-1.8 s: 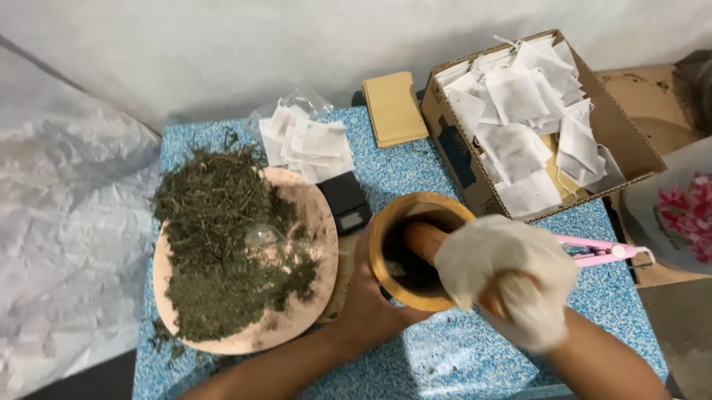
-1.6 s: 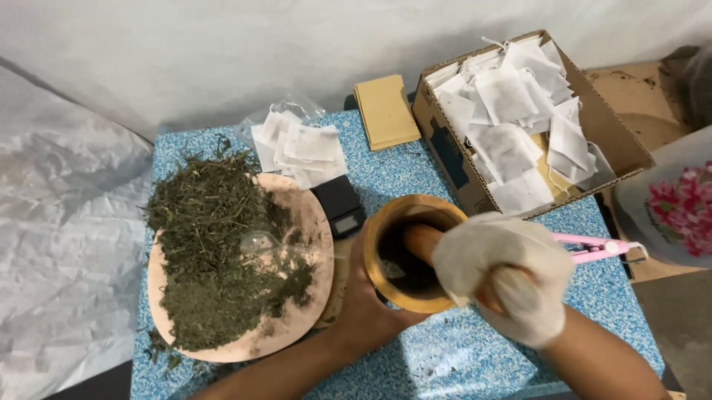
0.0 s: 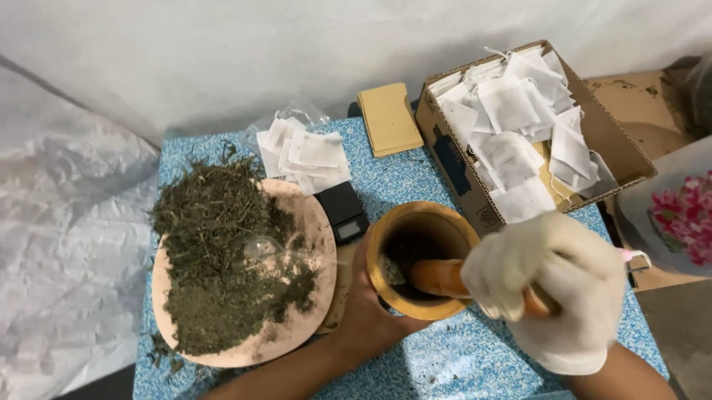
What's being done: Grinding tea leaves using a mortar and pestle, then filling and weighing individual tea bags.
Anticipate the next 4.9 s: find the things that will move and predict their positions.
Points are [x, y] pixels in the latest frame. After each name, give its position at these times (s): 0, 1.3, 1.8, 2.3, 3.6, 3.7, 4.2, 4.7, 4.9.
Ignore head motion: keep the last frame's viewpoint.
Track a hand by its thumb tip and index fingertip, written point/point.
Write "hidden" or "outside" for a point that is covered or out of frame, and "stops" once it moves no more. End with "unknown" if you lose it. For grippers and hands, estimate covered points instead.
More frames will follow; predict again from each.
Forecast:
brown wooden pestle: [469, 284] [470, 259] [460, 249] [462, 251] [450, 286] [461, 312] [465, 294] [462, 293] [462, 282]
right hand: [503, 263]/[513, 286] [512, 273]/[492, 281] [475, 265]/[486, 272] [479, 256]/[507, 275] [495, 277]/[472, 314] [520, 310]/[476, 349] [500, 268]/[484, 313] [475, 270]/[478, 313] [494, 248]/[487, 304]

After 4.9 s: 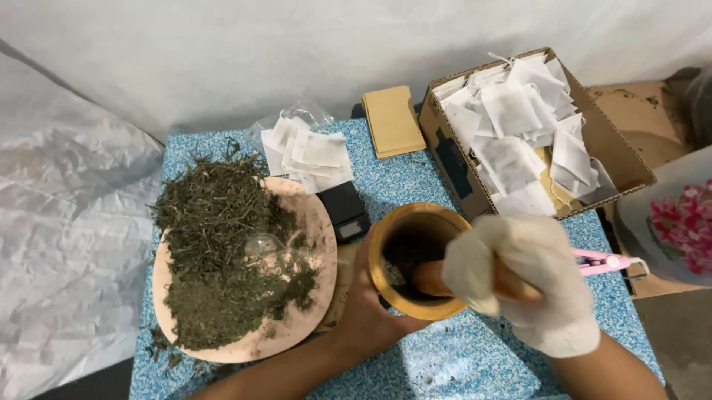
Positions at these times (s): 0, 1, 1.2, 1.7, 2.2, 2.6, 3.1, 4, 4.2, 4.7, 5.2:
brown wooden pestle: [465, 281] [465, 262] [466, 266] [468, 264] [466, 267] [452, 268] [452, 275] [467, 276] [465, 270] [458, 265] [455, 263]
right hand: [497, 247]/[489, 303] [534, 268]/[489, 293] [546, 296]/[488, 304] [533, 307]/[510, 296] [502, 289]/[494, 291] [522, 267]/[509, 288] [521, 265]/[516, 282] [498, 262]/[495, 301] [499, 259]/[491, 306] [496, 271]/[491, 287] [492, 286]/[480, 305]

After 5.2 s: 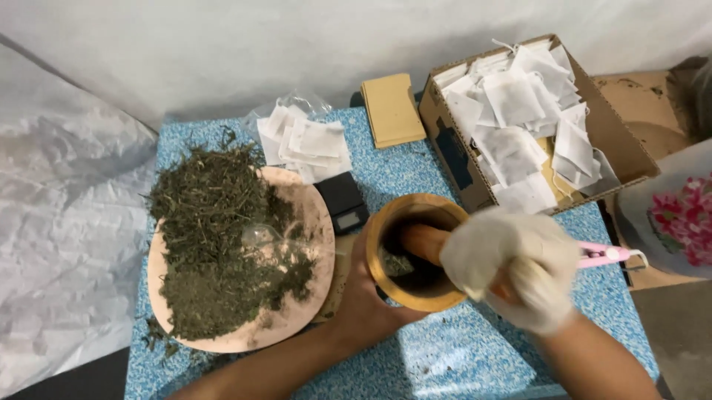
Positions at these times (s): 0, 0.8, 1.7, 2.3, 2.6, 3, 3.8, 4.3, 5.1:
brown wooden pestle: [454, 256] [447, 258] [458, 284] [458, 292] [455, 286] [466, 276] [466, 276] [468, 265] [476, 258]
left hand: [443, 302]/[393, 214] [438, 305]/[379, 216] stops
right hand: [492, 279]/[480, 298] [466, 285]/[464, 262] [545, 289]/[501, 326] [520, 270]/[482, 315] [491, 275]/[520, 290] [506, 276]/[479, 309] [501, 291]/[497, 294] [538, 256]/[500, 296] [492, 280]/[493, 271]

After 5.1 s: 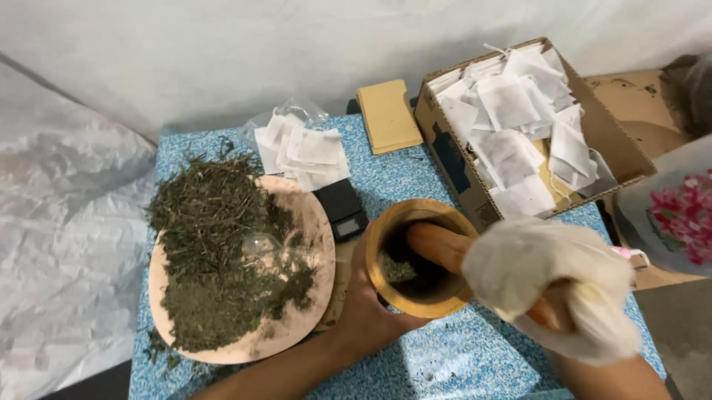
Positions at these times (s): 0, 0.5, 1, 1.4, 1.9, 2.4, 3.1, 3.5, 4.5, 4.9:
brown wooden pestle: [476, 262] [468, 262] [460, 271] [462, 273] [477, 279] [478, 282] [466, 263] [456, 273] [463, 280] [453, 277]
right hand: [492, 285]/[493, 276] [495, 299]/[484, 303] [531, 257]/[508, 293] [537, 264]/[511, 302] [514, 306]/[530, 290] [525, 243]/[506, 304] [524, 254]/[481, 289] [522, 290]/[478, 315] [506, 265]/[508, 287] [524, 249]/[495, 280]

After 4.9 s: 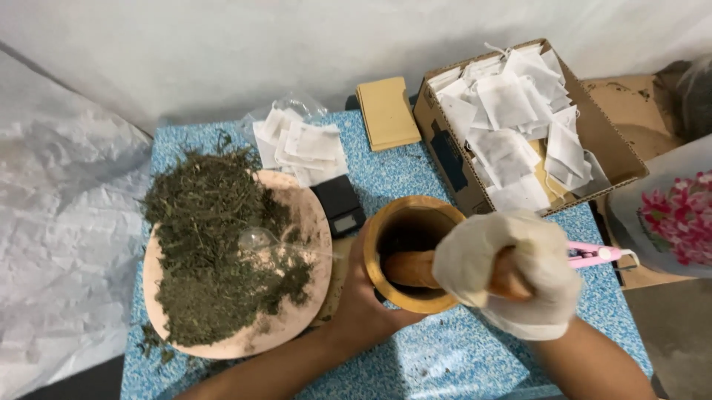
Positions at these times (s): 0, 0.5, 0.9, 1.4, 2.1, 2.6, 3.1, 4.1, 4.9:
brown wooden pestle: [449, 272] [446, 262] [470, 256] [473, 255] [459, 271] [448, 268] [476, 244] [475, 263] [457, 276]
right hand: [520, 246]/[491, 276] [464, 271]/[497, 271] [471, 267]/[503, 289] [528, 239]/[487, 278] [507, 278]/[513, 307] [508, 290]/[478, 311] [513, 279]/[518, 266] [511, 261]/[490, 292] [468, 282]/[482, 299]

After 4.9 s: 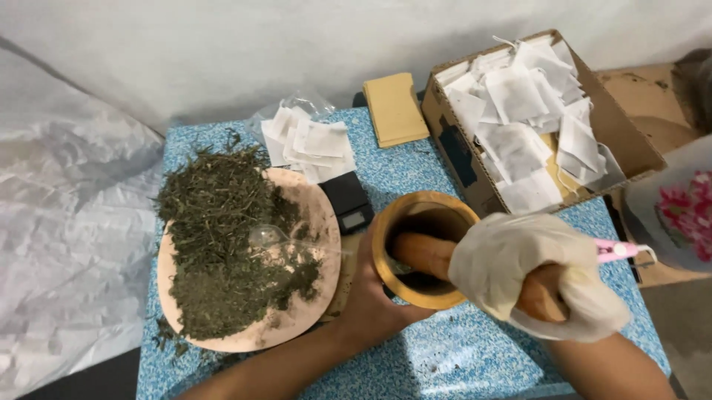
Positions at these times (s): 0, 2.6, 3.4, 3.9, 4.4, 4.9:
yellow wooden mortar: [425, 251] [285, 206] [269, 195] [276, 188] [260, 173] [417, 219]
brown wooden pestle: [467, 268] [444, 287] [429, 286] [443, 282] [449, 270] [549, 241]
left hand: [443, 302]/[389, 211] [275, 232]/[314, 183] [268, 208]/[332, 195] [270, 217]/[346, 196] [277, 183]/[340, 171] [441, 268]/[366, 186]
right hand: [478, 273]/[492, 290] [501, 272]/[552, 226] [416, 323]/[428, 283] [425, 312]/[442, 272] [442, 303]/[452, 255] [462, 178]/[473, 160]

